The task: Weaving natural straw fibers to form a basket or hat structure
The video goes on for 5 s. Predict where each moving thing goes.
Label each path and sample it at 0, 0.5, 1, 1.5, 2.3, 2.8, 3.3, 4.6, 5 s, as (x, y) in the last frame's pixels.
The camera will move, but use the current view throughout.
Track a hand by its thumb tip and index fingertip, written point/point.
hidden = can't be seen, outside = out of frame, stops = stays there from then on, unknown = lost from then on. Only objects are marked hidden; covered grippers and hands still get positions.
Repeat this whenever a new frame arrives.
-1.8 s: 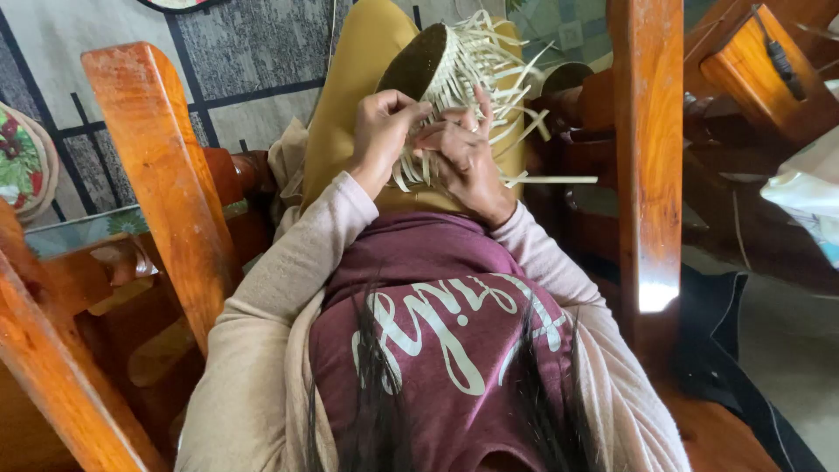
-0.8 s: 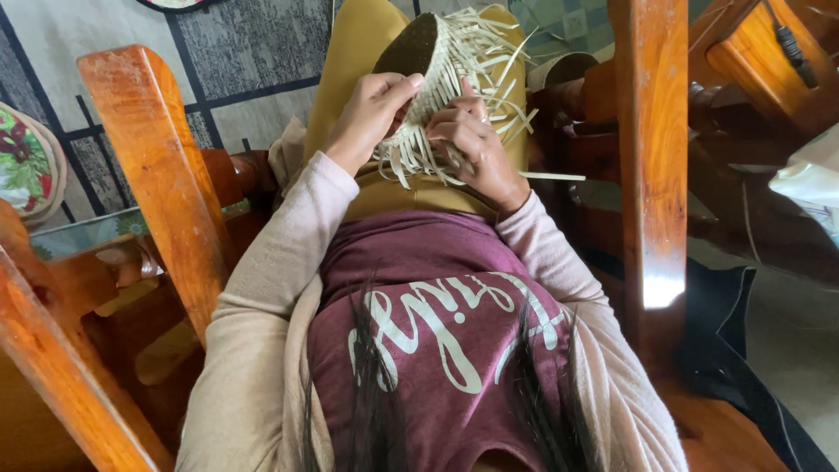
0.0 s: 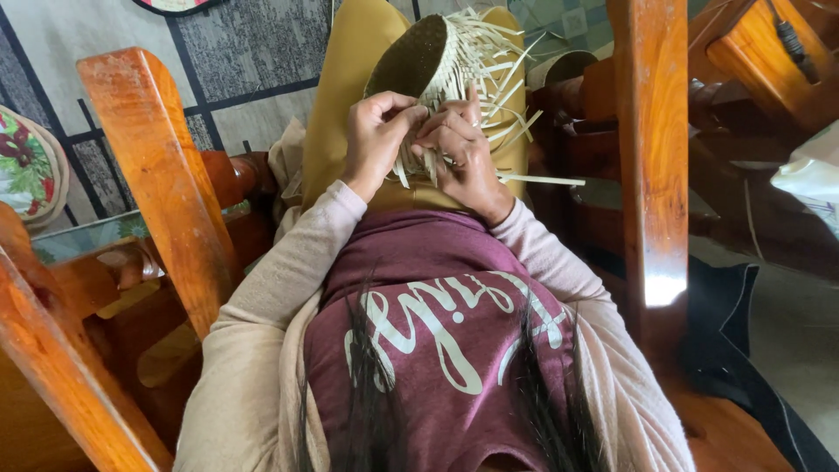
left hand: (424, 109)/(422, 109) (424, 94)/(407, 117) (429, 114)/(426, 116) (431, 115)/(431, 113) (421, 100)/(418, 108) (428, 112)/(425, 112) (430, 116)/(423, 112) (441, 130)/(418, 141) (439, 131)/(412, 137)
right hand: (414, 144)/(423, 145) (411, 155)/(420, 156) (434, 149)/(437, 150) (435, 135)/(432, 128) (422, 157)/(414, 154) (426, 151)/(422, 145) (483, 120)/(478, 105) (467, 121)/(489, 114) (465, 106)/(477, 106)

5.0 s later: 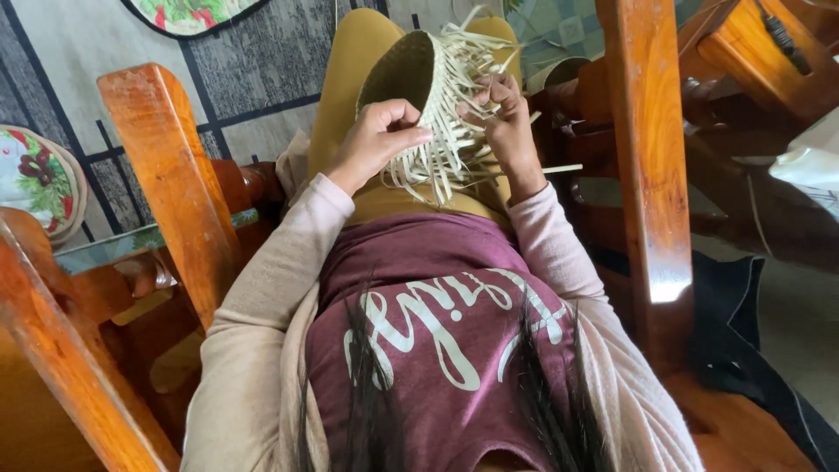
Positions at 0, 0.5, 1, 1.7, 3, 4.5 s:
partly woven straw basket: (427, 101) (425, 98) (423, 100) (436, 85) (417, 92) (409, 98)
left hand: (434, 133)/(408, 139) (424, 129)/(410, 140) (429, 131)/(414, 142) (439, 106)/(437, 103) (410, 119)/(406, 109) (401, 132)/(395, 136)
right hand: (459, 108)/(471, 108) (462, 102)/(462, 90) (462, 108)/(472, 110) (459, 139)/(469, 112) (419, 142)/(414, 133) (399, 158)/(402, 150)

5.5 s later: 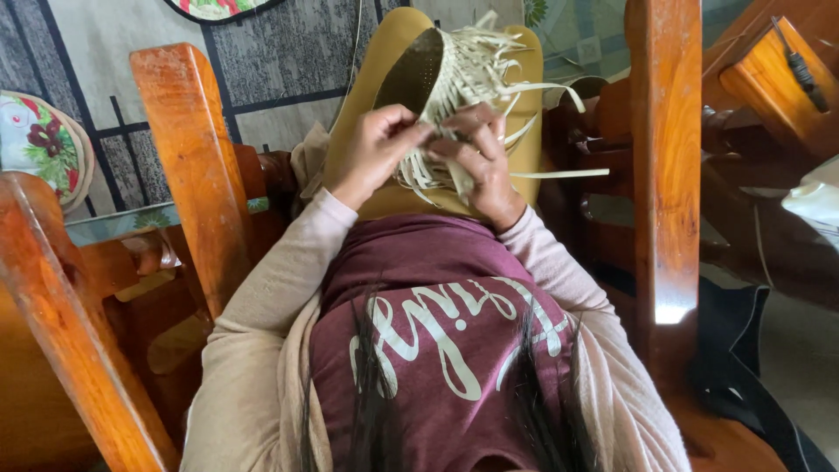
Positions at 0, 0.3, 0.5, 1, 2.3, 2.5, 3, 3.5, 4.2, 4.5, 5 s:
partly woven straw basket: (442, 96) (440, 96) (440, 96) (447, 95) (456, 93) (457, 91) (466, 95) (455, 100) (455, 103) (457, 98) (480, 104)
left hand: (430, 131)/(427, 136) (426, 126)/(426, 133) (424, 121)/(424, 131) (423, 136)/(423, 112) (433, 113)/(429, 105) (440, 103)/(434, 105) (445, 101)/(439, 114) (438, 111)/(430, 115) (442, 94)/(429, 115) (447, 85)/(425, 105) (460, 99)/(461, 99)
right hand: (433, 156)/(431, 147) (419, 157)/(425, 151) (417, 159)/(420, 157) (432, 153)/(431, 149) (420, 160)/(423, 157) (420, 156)/(422, 152) (443, 141)/(448, 135) (427, 159)/(429, 153) (439, 169)/(424, 158) (454, 152)/(440, 146) (480, 113)/(486, 120)

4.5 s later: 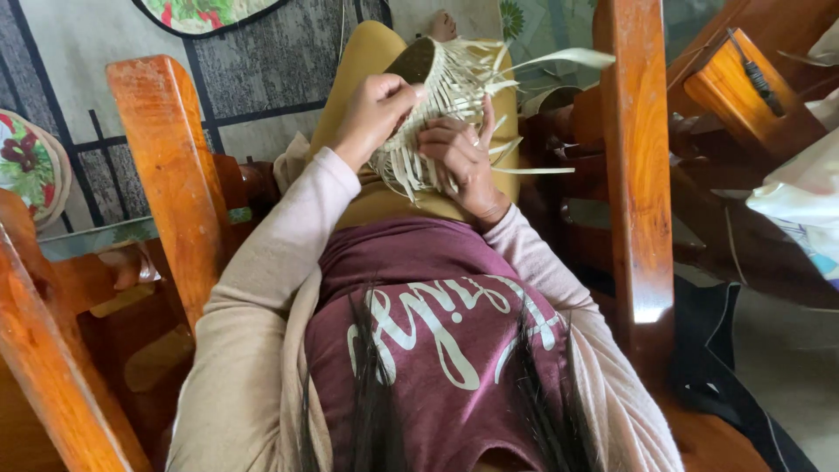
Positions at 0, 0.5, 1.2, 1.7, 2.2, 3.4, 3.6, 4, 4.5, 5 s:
partly woven straw basket: (435, 105) (457, 110) (436, 124) stops
left hand: (426, 92)/(405, 112) (437, 105)/(439, 106) (417, 117)/(424, 124) (427, 124)/(423, 132) (424, 120)/(425, 132) (425, 98)/(417, 124) (430, 116)/(424, 130) (425, 115)/(420, 129) (423, 101)/(410, 125) (426, 100)/(408, 128)
right hand: (434, 157)/(421, 151) (457, 118)/(463, 124) (435, 146)/(438, 139) (432, 148)/(430, 147) (421, 159)/(416, 152) (432, 162)/(423, 149) (429, 161)/(425, 150) (419, 168)/(417, 164) (436, 179)/(413, 156) (421, 153)/(424, 146)

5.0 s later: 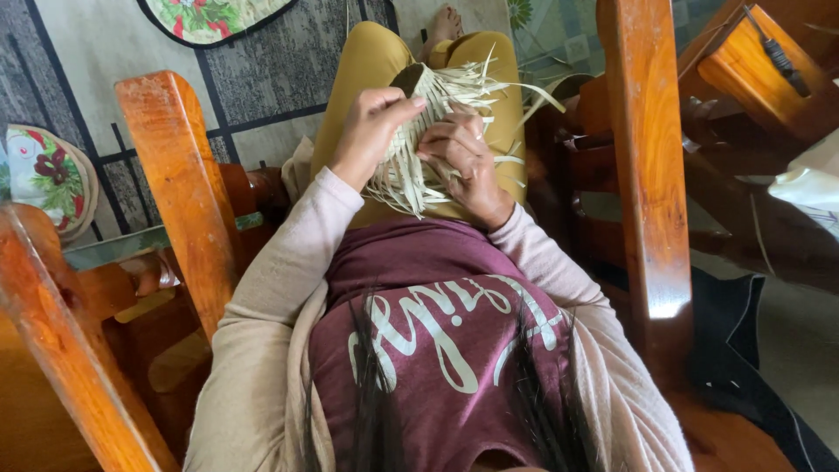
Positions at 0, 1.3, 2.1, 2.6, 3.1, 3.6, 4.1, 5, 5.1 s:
left hand: (423, 100)/(406, 130) (411, 121)/(410, 126) (405, 132)/(409, 119) (406, 124)/(401, 113) (410, 116)/(407, 120) (395, 84)/(387, 116) (416, 102)/(404, 119) (402, 122)/(404, 108) (400, 120)/(400, 105)
right hand: (417, 155)/(419, 149) (419, 168)/(407, 157) (422, 155)/(416, 150) (407, 166)/(401, 161) (411, 183)/(398, 165) (408, 161)/(401, 154) (415, 157)/(410, 156) (405, 160)/(403, 155) (407, 162)/(401, 158)

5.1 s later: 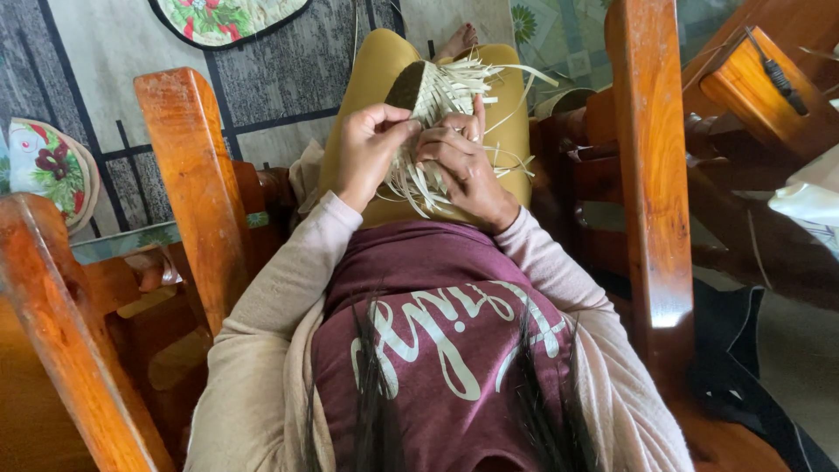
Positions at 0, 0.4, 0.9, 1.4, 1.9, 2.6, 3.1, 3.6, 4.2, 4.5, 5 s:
left hand: (413, 123)/(414, 109) (418, 123)/(417, 113) (408, 109)/(405, 120) (417, 135)/(420, 128) (415, 133)/(421, 130) (417, 127)/(414, 129) (416, 135)/(417, 126) (402, 140)/(405, 122) (418, 130)/(411, 126) (410, 129)/(403, 131) (410, 132)/(405, 140)
right hand: (420, 164)/(414, 160) (421, 165)/(418, 167) (419, 165)/(414, 159) (429, 156)/(424, 151) (424, 160)/(422, 152) (413, 179)/(408, 178) (428, 159)/(426, 156) (419, 167)/(412, 165) (411, 177)/(406, 177) (407, 185)/(400, 183) (491, 120)/(491, 112)

